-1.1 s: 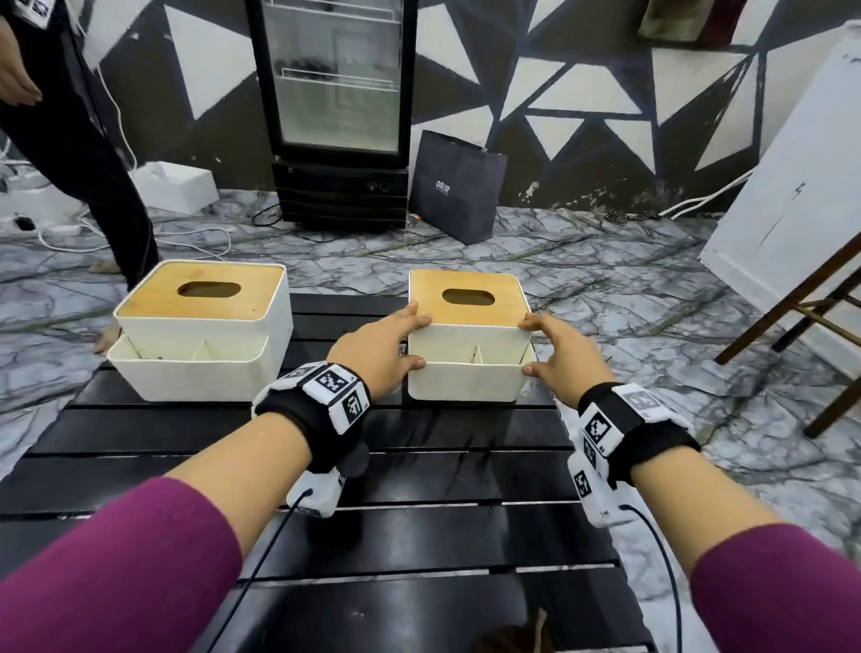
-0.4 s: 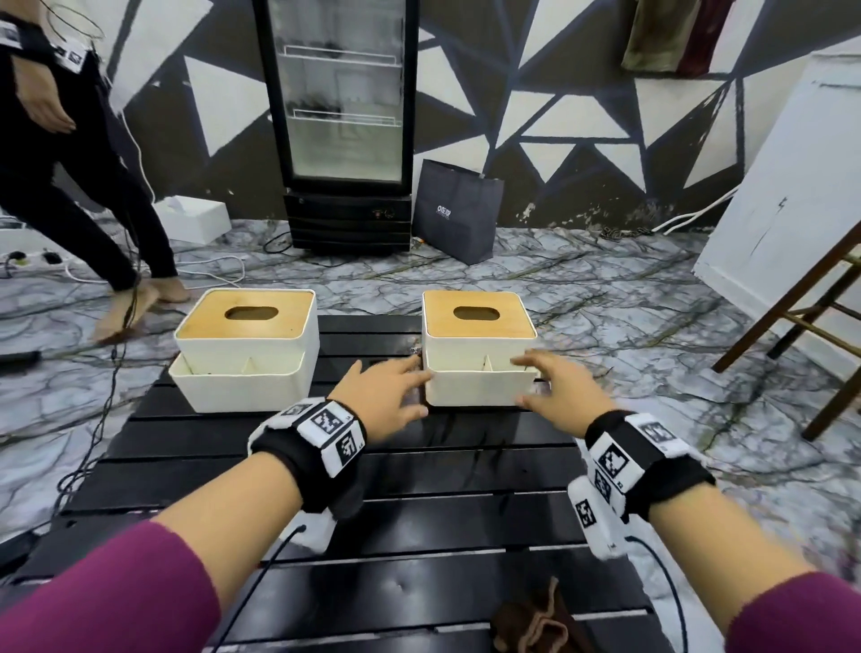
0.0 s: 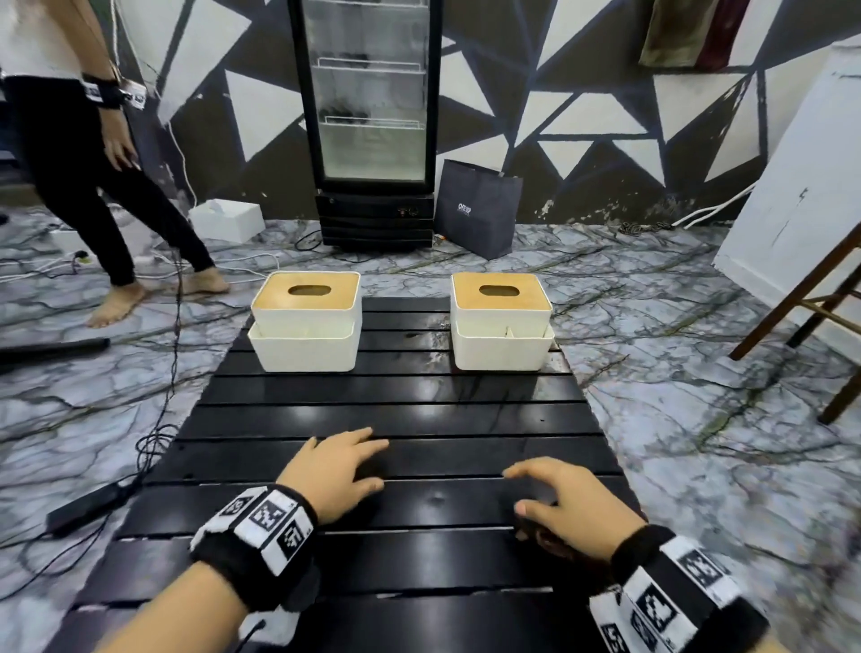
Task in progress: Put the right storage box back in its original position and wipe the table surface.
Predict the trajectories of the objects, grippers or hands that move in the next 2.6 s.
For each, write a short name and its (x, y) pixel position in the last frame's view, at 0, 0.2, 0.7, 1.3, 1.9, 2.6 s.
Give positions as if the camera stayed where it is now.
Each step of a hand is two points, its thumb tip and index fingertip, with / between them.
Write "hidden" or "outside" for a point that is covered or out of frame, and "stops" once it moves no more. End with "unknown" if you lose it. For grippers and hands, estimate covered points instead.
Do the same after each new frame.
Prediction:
dark brown cloth: (550, 540) (542, 525) (475, 486) (413, 478) (416, 476) (510, 489)
left hand: (383, 478)/(390, 433) (367, 517)/(369, 462) (363, 531)/(364, 471) (364, 530)/(364, 471) (364, 532)/(364, 471) (434, 550)/(432, 487)
right hand: (515, 507)/(501, 476) (517, 556)/(505, 513) (470, 522)/(460, 464) (408, 515)/(390, 473) (411, 509)/(388, 473) (523, 539)/(503, 493)

